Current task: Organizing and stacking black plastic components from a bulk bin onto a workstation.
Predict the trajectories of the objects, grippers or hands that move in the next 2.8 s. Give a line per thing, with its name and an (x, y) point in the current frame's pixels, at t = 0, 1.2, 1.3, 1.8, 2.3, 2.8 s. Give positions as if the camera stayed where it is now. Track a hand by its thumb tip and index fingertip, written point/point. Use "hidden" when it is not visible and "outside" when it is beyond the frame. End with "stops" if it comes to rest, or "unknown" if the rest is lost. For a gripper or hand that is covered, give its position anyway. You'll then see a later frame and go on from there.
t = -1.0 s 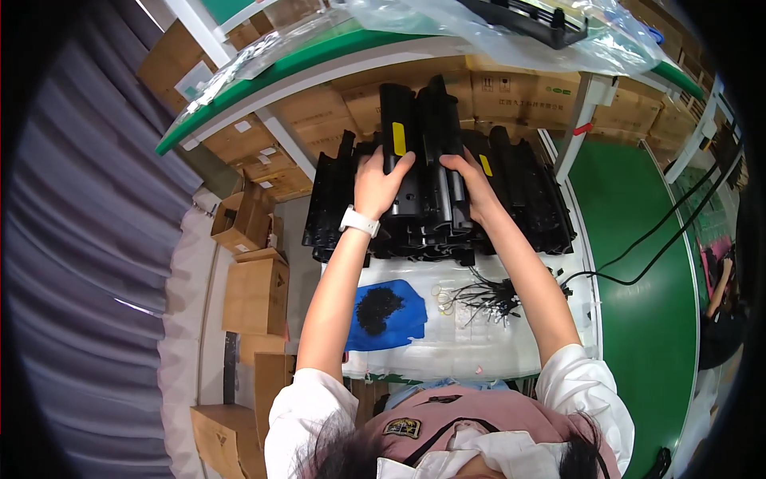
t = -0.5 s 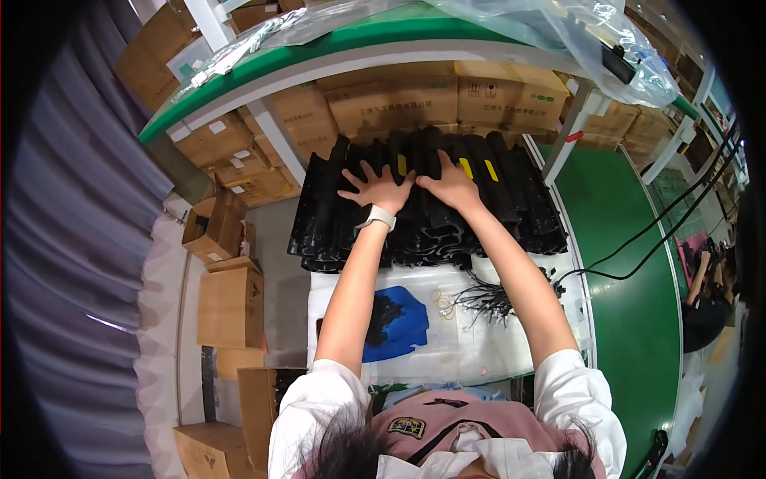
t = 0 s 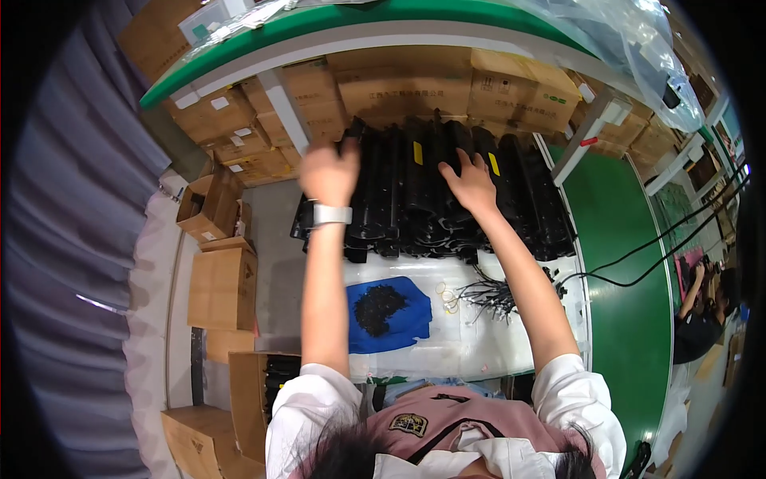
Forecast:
red stool with woven cushion: hidden hidden hidden (493, 450) (479, 446) (472, 447)
left hand: (358, 140)/(340, 140) (289, 177)/(280, 180) (308, 195)/(296, 187) (498, 385)/(512, 372) (462, 370)/(489, 352) (470, 371)/(496, 360)
right hand: (446, 167)/(467, 149) (497, 253)/(506, 233) (520, 319)/(526, 307) (472, 446)/(474, 443) (475, 467)/outside (473, 471)/(480, 477)

